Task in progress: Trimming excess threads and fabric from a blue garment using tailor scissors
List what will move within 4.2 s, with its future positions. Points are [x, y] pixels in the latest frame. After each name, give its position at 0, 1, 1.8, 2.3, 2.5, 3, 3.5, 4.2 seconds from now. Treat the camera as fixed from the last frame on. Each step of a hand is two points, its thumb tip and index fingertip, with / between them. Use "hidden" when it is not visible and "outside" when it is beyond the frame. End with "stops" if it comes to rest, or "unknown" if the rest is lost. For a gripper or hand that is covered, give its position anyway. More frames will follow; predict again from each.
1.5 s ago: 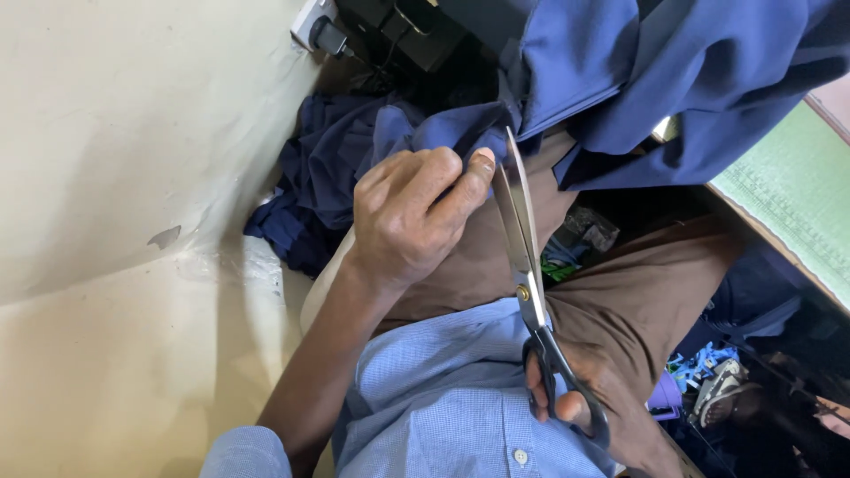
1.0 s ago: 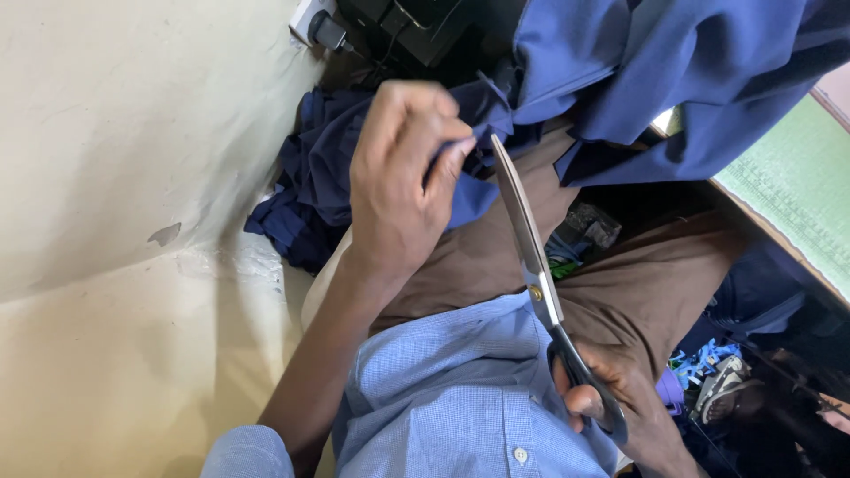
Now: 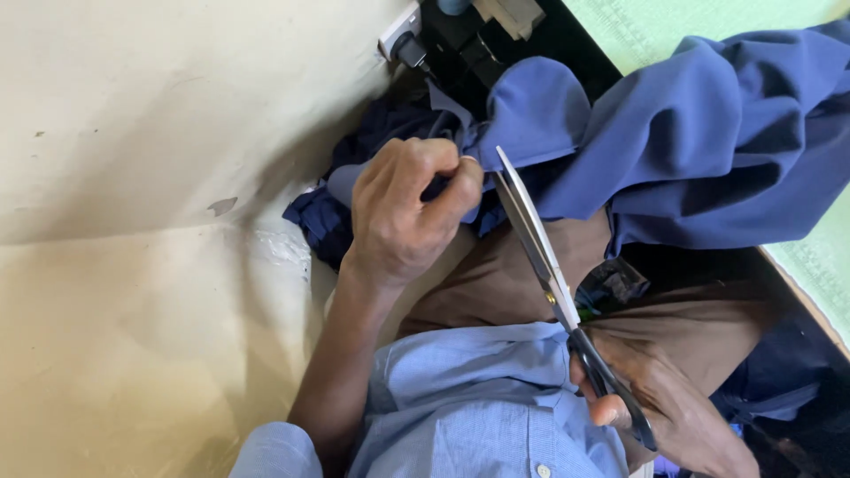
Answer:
black-handled tailor scissors: [559, 297] [710, 332] [558, 335] [550, 318] [550, 317] [574, 321] [552, 296] [585, 317]
navy blue garment: [631, 146] [705, 162] [656, 185] [633, 174] [632, 174] [646, 172] [638, 169] [616, 163]
left hand: [454, 145]/[471, 172] [578, 187]/[567, 203] [499, 185]/[495, 181] [489, 161]/[487, 192] [491, 162]/[486, 193] [542, 185]/[528, 160] [462, 159]/[473, 193] [475, 172]/[461, 169]
right hand: [605, 408]/[581, 394] [749, 453]/[677, 448] [610, 441]/[555, 442] [600, 426]/[557, 424] [577, 415]/[584, 441] [612, 416]/[569, 424] [587, 405]/[572, 395] [626, 422]/[626, 432]

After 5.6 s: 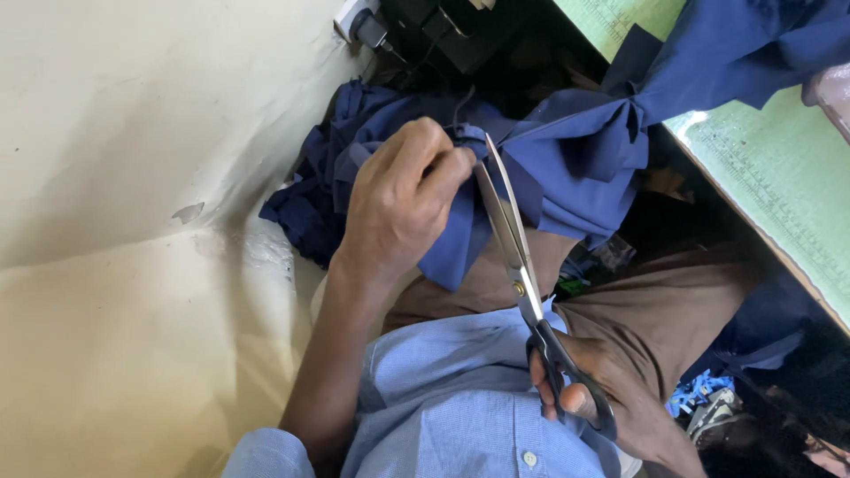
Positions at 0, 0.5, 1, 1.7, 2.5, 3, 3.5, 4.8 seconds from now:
black-handled tailor scissors: [525, 288] [527, 292] [534, 293] [567, 287] [547, 259] [599, 281] [586, 273] [506, 297]
navy blue garment: [595, 139] [590, 135] [585, 135] [603, 128] [557, 121] [644, 86] [686, 66] [583, 107]
left hand: [457, 135]/[457, 168] [458, 147]/[475, 98] [472, 154]/[465, 187] [475, 146]/[488, 136] [394, 148]/[410, 161] [534, 167]/[522, 108] [540, 168]/[531, 171] [414, 148]/[423, 174]
right hand: [575, 390]/[538, 396] [566, 398]/[545, 396] [551, 395]/[562, 407] [602, 382]/[573, 386] [582, 355]/[624, 341] [627, 369]/[619, 401] [602, 369]/[588, 386] [559, 391]/[518, 400]

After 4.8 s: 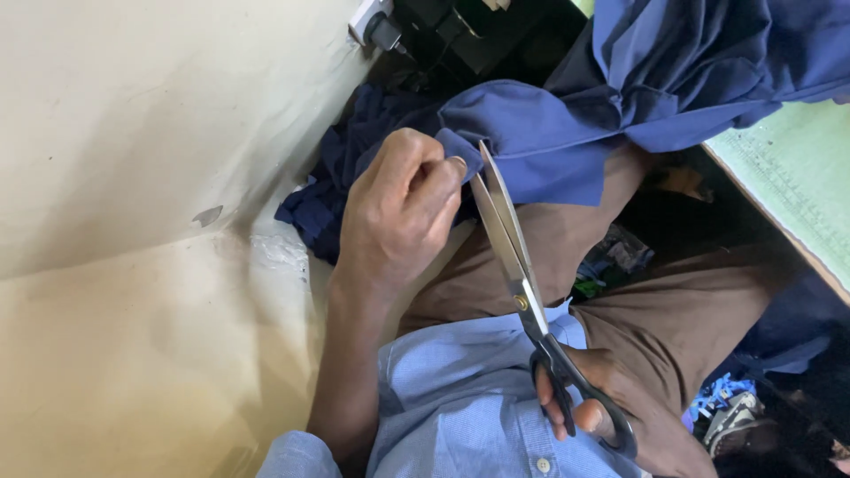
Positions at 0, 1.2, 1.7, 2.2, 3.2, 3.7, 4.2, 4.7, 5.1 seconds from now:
black-handled tailor scissors: [527, 303] [550, 297] [551, 283] [555, 279] [595, 312] [582, 297] [593, 297] [653, 324] [631, 330]
navy blue garment: [611, 113] [592, 114] [586, 95] [581, 98] [630, 102] [624, 104] [618, 103] [647, 94] [658, 142]
left hand: [437, 155]/[446, 181] [463, 160]/[461, 156] [435, 155]/[448, 171] [434, 152]/[439, 178] [560, 170]/[563, 153] [551, 152]/[544, 169] [543, 147]/[535, 163] [598, 184]/[613, 130] [519, 175]/[501, 187]
right hand: [585, 400]/[539, 406] [590, 390]/[569, 401] [599, 392]/[585, 379] [595, 388]/[603, 376] [644, 421]/[589, 425] [624, 405]/[586, 406] [607, 391]/[605, 414] [684, 426]/[640, 444] [660, 426]/[626, 437]

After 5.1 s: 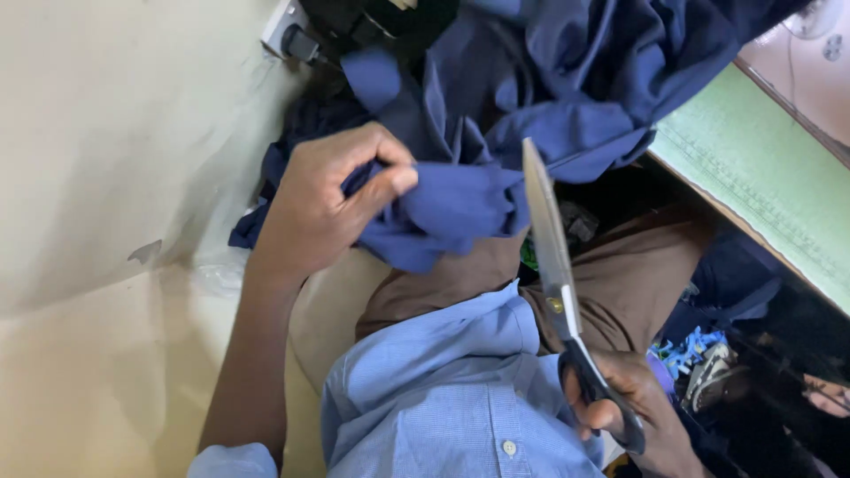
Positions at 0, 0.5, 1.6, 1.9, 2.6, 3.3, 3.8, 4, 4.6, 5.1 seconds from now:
black-handled tailor scissors: [560, 304] [466, 295] [494, 282] [532, 292] [523, 300] [522, 297] [521, 307] [524, 309] [564, 315] [486, 309]
navy blue garment: [538, 119] [481, 107] [448, 101] [466, 117] [529, 115] [513, 117] [512, 118] [515, 120] [520, 109] [488, 109]
left hand: [415, 169]/[404, 183] [346, 177]/[352, 170] [322, 153]/[321, 168] [331, 169]/[358, 146] [461, 170]/[458, 168] [453, 175]/[451, 200] [443, 168]/[426, 183] [450, 172]/[446, 174] [506, 183]/[486, 161] [371, 180]/[365, 177]
right hand: [590, 393]/[572, 409] [504, 375]/[497, 388] [528, 372]/[556, 385] [582, 383]/[577, 399] [571, 387]/[538, 407] [547, 396]/[557, 401] [545, 392]/[558, 417] [548, 390]/[559, 416] [625, 395]/[583, 428] [536, 400]/[525, 411]

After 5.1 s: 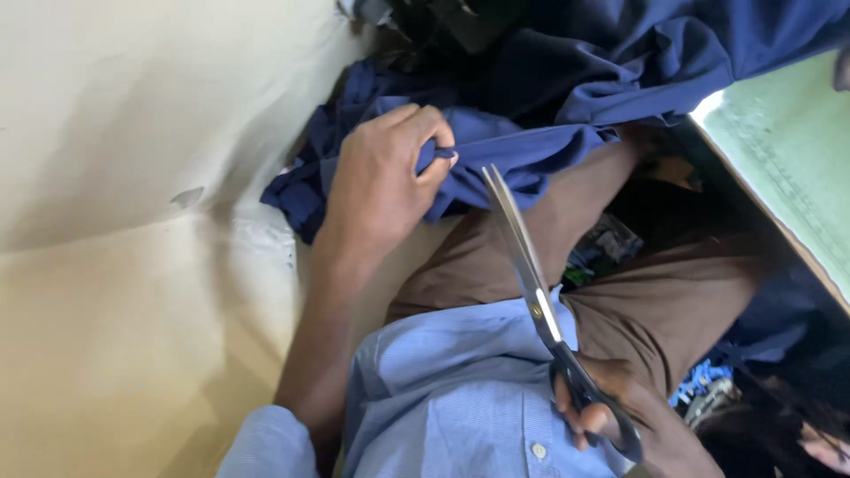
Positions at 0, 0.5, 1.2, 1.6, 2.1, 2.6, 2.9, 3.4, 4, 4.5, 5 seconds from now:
black-handled tailor scissors: [542, 311] [538, 269] [573, 291] [604, 298] [597, 298] [568, 326] [536, 306] [529, 295] [526, 290] [571, 291] [546, 269]
navy blue garment: [591, 100] [582, 78] [588, 77] [619, 93] [613, 109] [615, 83] [597, 84] [596, 85] [593, 86] [591, 88] [580, 81]
left hand: [444, 157]/[442, 154] [412, 143]/[426, 154] [422, 146]/[420, 142] [519, 192]/[514, 198] [571, 222]/[563, 204] [503, 156]/[501, 173] [477, 160]/[472, 153] [452, 134]/[455, 173] [469, 137]/[454, 175] [506, 132]/[499, 126] [434, 140]/[466, 131]
right hand: [596, 415]/[564, 420] [587, 383]/[566, 367] [611, 385]/[625, 399] [628, 393]/[603, 401] [621, 390]/[590, 401] [629, 441]/[561, 427] [596, 408]/[539, 413] [594, 410]/[534, 400] [548, 389]/[554, 411] [596, 381]/[580, 405] [589, 371]/[568, 370]

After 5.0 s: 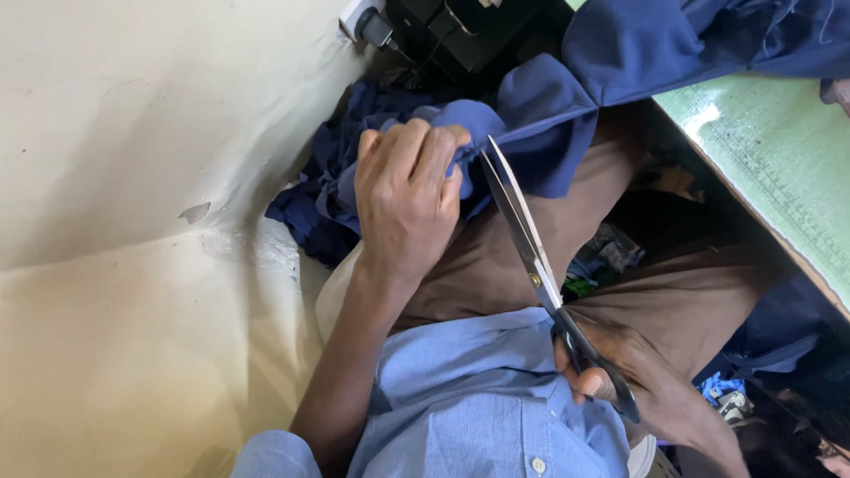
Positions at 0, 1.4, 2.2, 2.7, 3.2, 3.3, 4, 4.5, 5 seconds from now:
black-handled tailor scissors: [545, 280] [565, 290] [604, 290] [613, 314] [561, 331] [555, 326] [559, 308] [572, 304] [609, 314]
navy blue garment: [571, 100] [572, 101] [607, 87] [689, 75] [620, 103] [620, 105] [600, 98] [559, 110] [587, 121]
left hand: [434, 157]/[463, 148] [431, 167]/[446, 155] [529, 183]/[548, 146] [518, 164]/[469, 191] [494, 163]/[495, 153] [498, 154]/[494, 148] [501, 154]/[495, 181] [503, 152]/[495, 194] [509, 138]/[525, 132]
right hand: [587, 380]/[568, 380] [602, 377]/[597, 397] [633, 378]/[598, 394] [662, 428]/[608, 422] [621, 439]/[556, 441] [617, 433]/[559, 444] [600, 423]/[568, 408] [579, 406]/[623, 415] [638, 405]/[623, 439]

